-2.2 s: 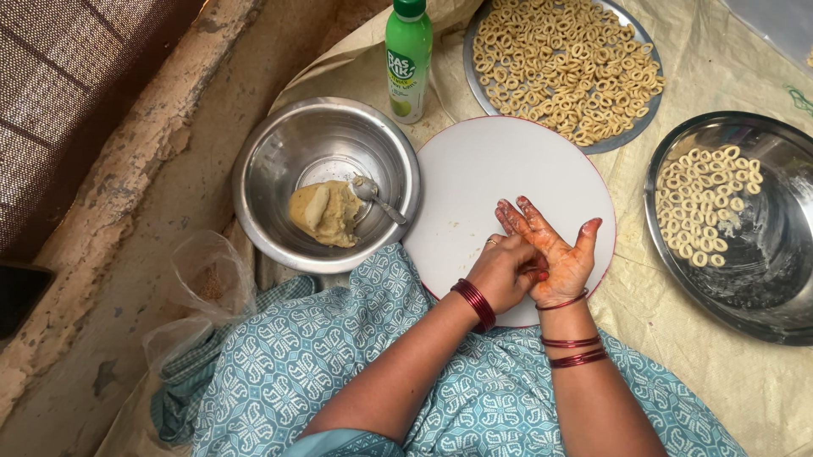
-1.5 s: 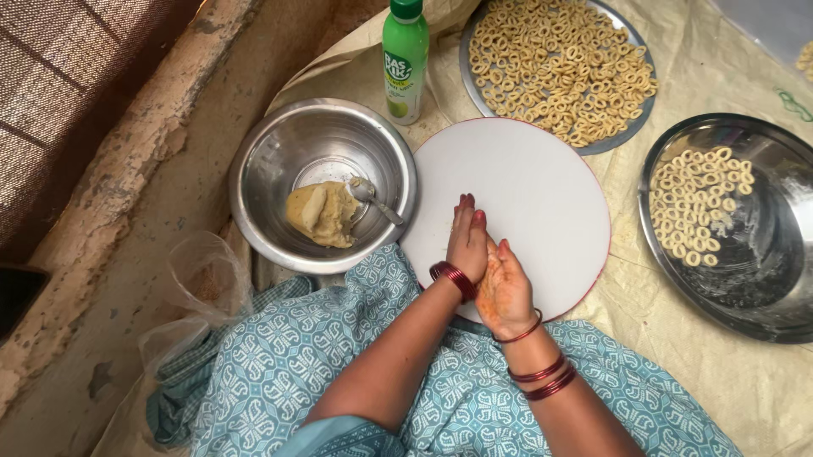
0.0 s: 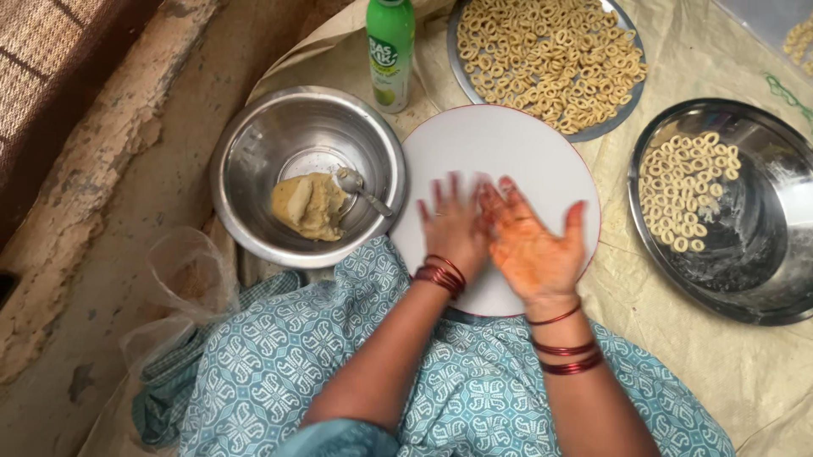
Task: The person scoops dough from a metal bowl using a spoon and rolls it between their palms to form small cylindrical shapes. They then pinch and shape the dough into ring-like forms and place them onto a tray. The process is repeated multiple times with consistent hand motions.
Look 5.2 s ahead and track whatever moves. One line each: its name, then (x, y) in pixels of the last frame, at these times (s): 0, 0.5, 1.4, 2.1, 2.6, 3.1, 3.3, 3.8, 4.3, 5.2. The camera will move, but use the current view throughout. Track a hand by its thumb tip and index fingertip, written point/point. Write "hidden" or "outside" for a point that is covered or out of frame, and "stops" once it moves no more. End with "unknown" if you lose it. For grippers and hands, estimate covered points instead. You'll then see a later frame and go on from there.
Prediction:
left hand: (488, 215)/(477, 180) (492, 205)/(498, 198) (478, 203)/(478, 227) (500, 220)/(473, 185) (472, 193)/(478, 209) (471, 202)/(473, 205) (480, 209)/(483, 213) (495, 223)/(489, 222) (482, 235)/(488, 226) (484, 238)/(487, 231)
right hand: (582, 201)/(505, 182) (625, 201)/(549, 155) (577, 211)/(503, 174) (595, 209)/(522, 165) (606, 209)/(529, 165) (533, 199)/(522, 203) (551, 194)/(534, 223) (533, 211)/(525, 212) (514, 202)/(511, 215) (516, 216)/(515, 201)

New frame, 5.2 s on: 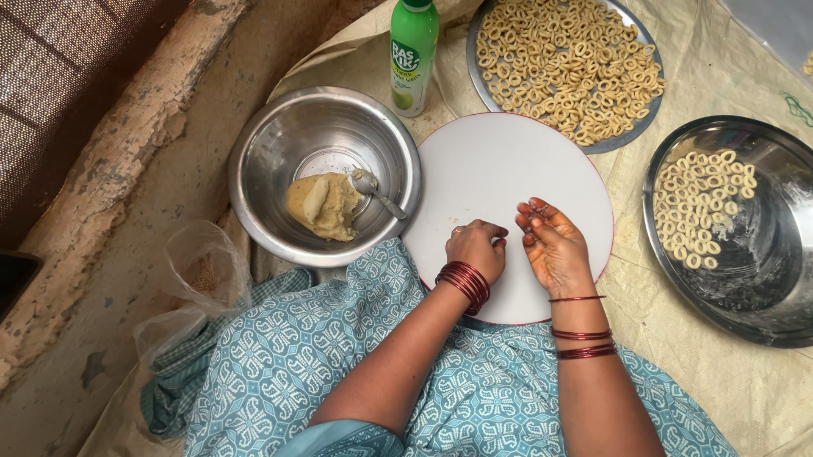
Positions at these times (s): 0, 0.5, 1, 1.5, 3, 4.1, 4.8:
left hand: (501, 243)/(505, 236) (504, 250)/(507, 247) (505, 239)/(506, 238) (530, 233)/(525, 202) (354, 136)/(352, 118) (481, 272)/(470, 238) (520, 395)/(495, 350)
right hand: (535, 221)/(534, 206) (551, 205)/(538, 215) (597, 204)/(544, 220) (588, 215)/(538, 194) (470, 278)/(477, 234) (506, 160)/(542, 137) (521, 310)/(507, 269)

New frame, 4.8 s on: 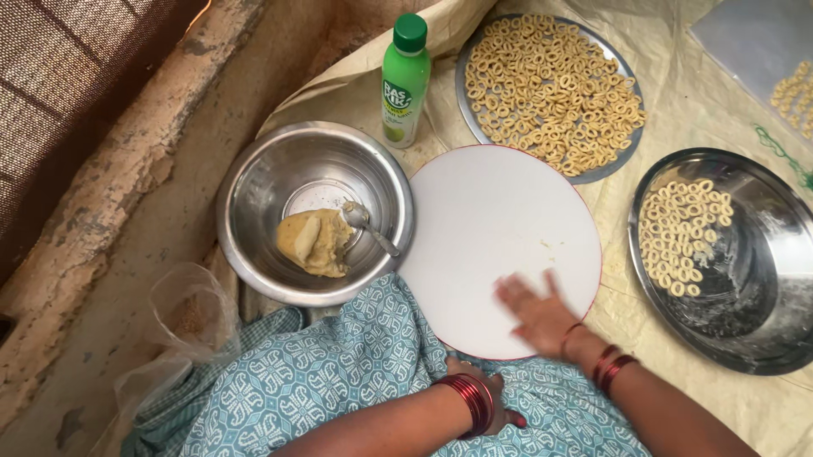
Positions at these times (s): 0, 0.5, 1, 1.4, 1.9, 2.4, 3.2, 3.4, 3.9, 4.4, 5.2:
left hand: (521, 422)/(493, 376) (527, 419)/(490, 373) (528, 419)/(488, 379) (524, 419)/(485, 375) (519, 414)/(488, 372) (513, 412)/(487, 377) (504, 406)/(483, 375) (484, 384)/(478, 349) (472, 374)/(472, 350) (470, 357)/(464, 342) (537, 341)/(529, 289)
right hand: (516, 333)/(501, 292) (453, 341)/(434, 302) (578, 268)/(609, 244) (452, 292)/(455, 246) (558, 244)/(597, 223) (521, 321)/(546, 280) (577, 278)/(614, 262) (588, 272)/(625, 268) (498, 270)/(525, 256) (584, 279)/(615, 265) (592, 239)/(519, 233)

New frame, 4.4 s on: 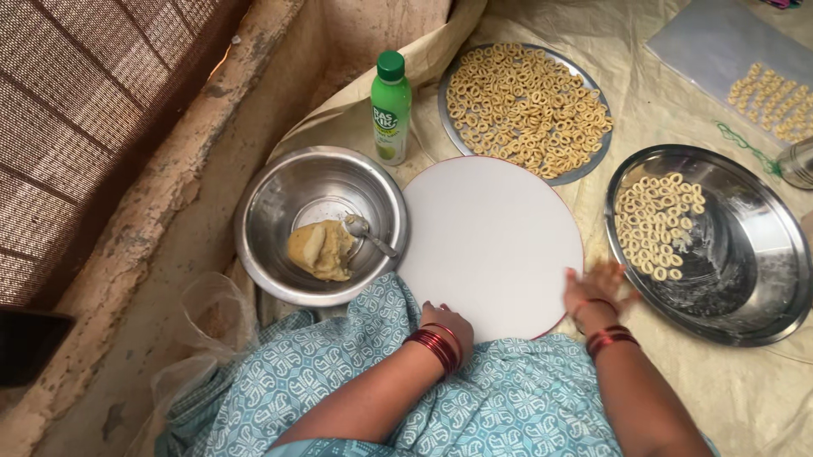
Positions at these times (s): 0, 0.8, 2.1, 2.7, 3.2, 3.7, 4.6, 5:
small pale dough roll: (314, 245) (314, 245) (314, 245) (314, 245) (388, 259) (488, 279) (521, 281) (449, 263)
left hand: (456, 345)/(451, 334) (509, 320)/(500, 274) (268, 165)/(191, 130) (241, 172)/(164, 148) (257, 172)/(194, 147) (383, 190)/(354, 168) (546, 335)/(500, 274) (456, 224)/(433, 181)
right hand: (563, 270)/(592, 255) (554, 226)/(490, 226) (443, 317)/(439, 288) (428, 271)/(427, 238) (334, 231)/(331, 219) (495, 233)/(493, 274) (539, 233)/(507, 225) (479, 295)/(448, 270)

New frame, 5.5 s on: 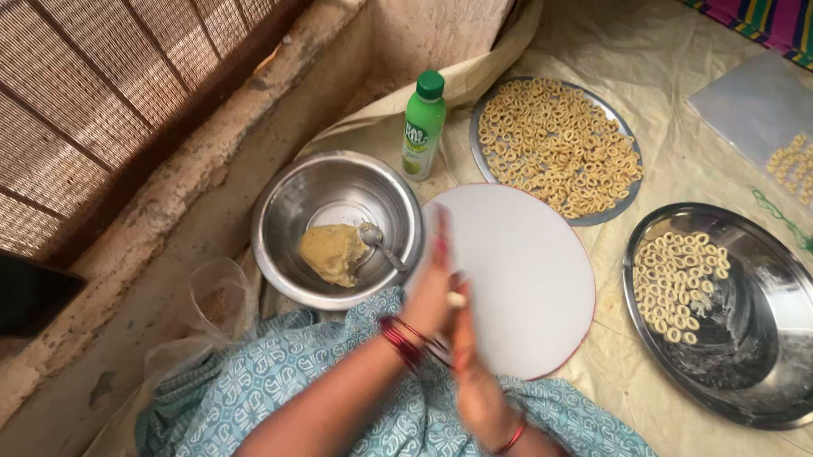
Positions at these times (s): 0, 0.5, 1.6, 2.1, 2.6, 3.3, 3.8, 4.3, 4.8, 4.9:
small pale dough roll: (455, 300) (562, 336) (579, 356) (509, 334) (442, 312) hidden hidden (503, 307) (462, 303) (480, 297)
left hand: (445, 233)/(445, 209) (566, 377)/(548, 288) (514, 348)/(515, 291) (466, 297)/(470, 248) (425, 269)/(441, 217) (405, 268)/(431, 224) (449, 314)/(478, 283) (452, 329)/(485, 292) (412, 250)/(408, 227) (409, 248)/(410, 225)
right hand: (467, 352)/(469, 291) (604, 300)/(562, 250) (620, 300)/(582, 251) (528, 351)/(512, 276) unknown

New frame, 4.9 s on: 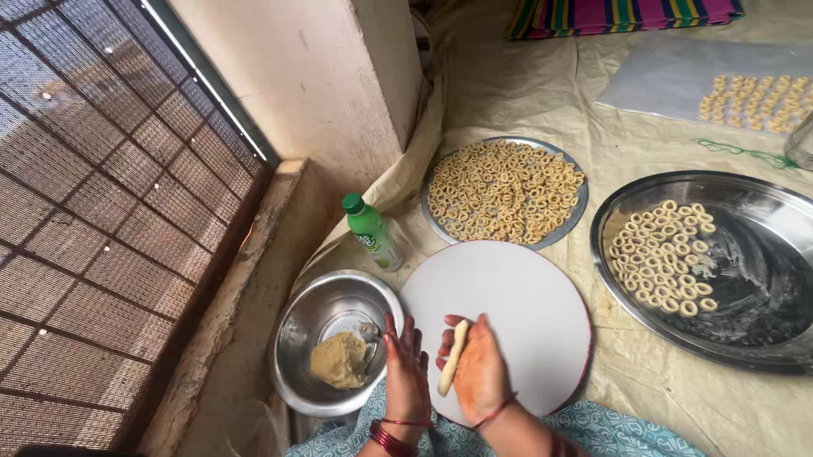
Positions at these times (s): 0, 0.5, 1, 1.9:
small pale dough roll: (452, 357) (462, 377) (474, 399) hidden
left hand: (385, 340)/(391, 317) (379, 348)/(423, 315) (429, 393)/(468, 349) (421, 377)/(424, 334)
right hand: (486, 320)/(452, 327) (422, 368)/(421, 337) (481, 327)/(480, 288) (456, 352)/(438, 323)

